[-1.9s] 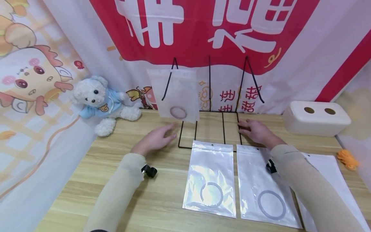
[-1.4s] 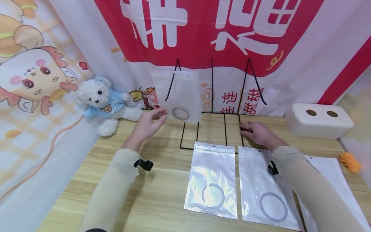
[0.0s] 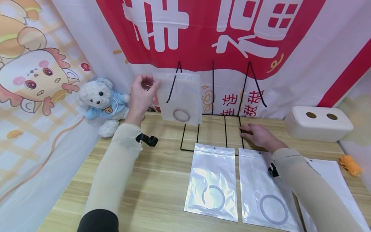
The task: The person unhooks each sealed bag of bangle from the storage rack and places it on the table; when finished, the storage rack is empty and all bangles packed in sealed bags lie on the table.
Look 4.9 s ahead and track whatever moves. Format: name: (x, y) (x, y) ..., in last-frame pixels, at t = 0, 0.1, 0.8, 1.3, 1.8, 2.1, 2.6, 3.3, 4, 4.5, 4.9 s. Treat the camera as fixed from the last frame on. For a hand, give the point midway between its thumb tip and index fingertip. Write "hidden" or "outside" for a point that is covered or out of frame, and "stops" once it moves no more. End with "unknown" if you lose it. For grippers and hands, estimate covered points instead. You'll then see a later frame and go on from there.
white sealed bag with bangle: (179, 99) (180, 99) (178, 99) (175, 98) (174, 100) (173, 101) (172, 111) (170, 118) (169, 122) (167, 125) (165, 129)
left hand: (154, 79) (154, 79) (151, 82) (150, 81) (149, 84) (149, 86) (145, 89) (142, 94) (140, 99) (138, 101) (135, 102)

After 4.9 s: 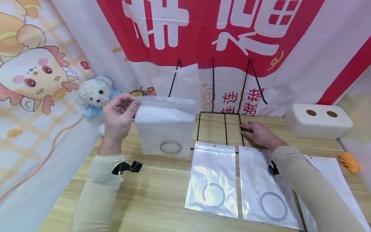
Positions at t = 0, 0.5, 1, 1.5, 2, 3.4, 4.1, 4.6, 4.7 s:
white sealed bag with bangle: (166, 128) (160, 134) (158, 147) (164, 156) (164, 166) (165, 172) stops
white sealed bag with bangle: (178, 85) (178, 85) (178, 85) (178, 85) (178, 85) (178, 85) (178, 85) (179, 95) (180, 95)
left hand: (136, 101) (129, 108) (134, 122) (147, 127) (151, 136) (147, 115) (152, 83) stops

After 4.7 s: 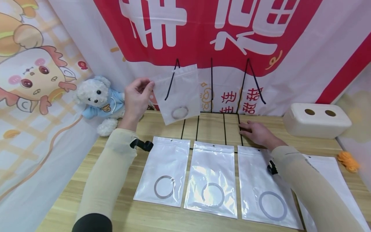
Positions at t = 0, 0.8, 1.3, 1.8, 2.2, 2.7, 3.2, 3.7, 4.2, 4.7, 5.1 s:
white sealed bag with bangle: (177, 94) (176, 100) (174, 105) (172, 112) (171, 117) (169, 122) (166, 123) (152, 134) (124, 146) (102, 161) (110, 162)
left hand: (152, 82) (150, 83) (147, 86) (144, 91) (142, 96) (139, 100) (135, 102) (120, 109) (90, 124) (70, 135) (87, 130)

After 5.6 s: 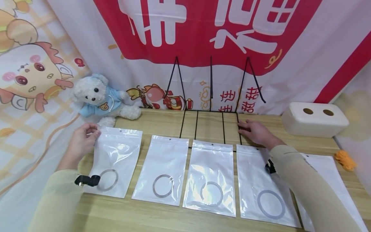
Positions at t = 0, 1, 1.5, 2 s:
white sealed bag with bangle: (114, 162) (122, 165) stops
left hand: (97, 130) (110, 134) stops

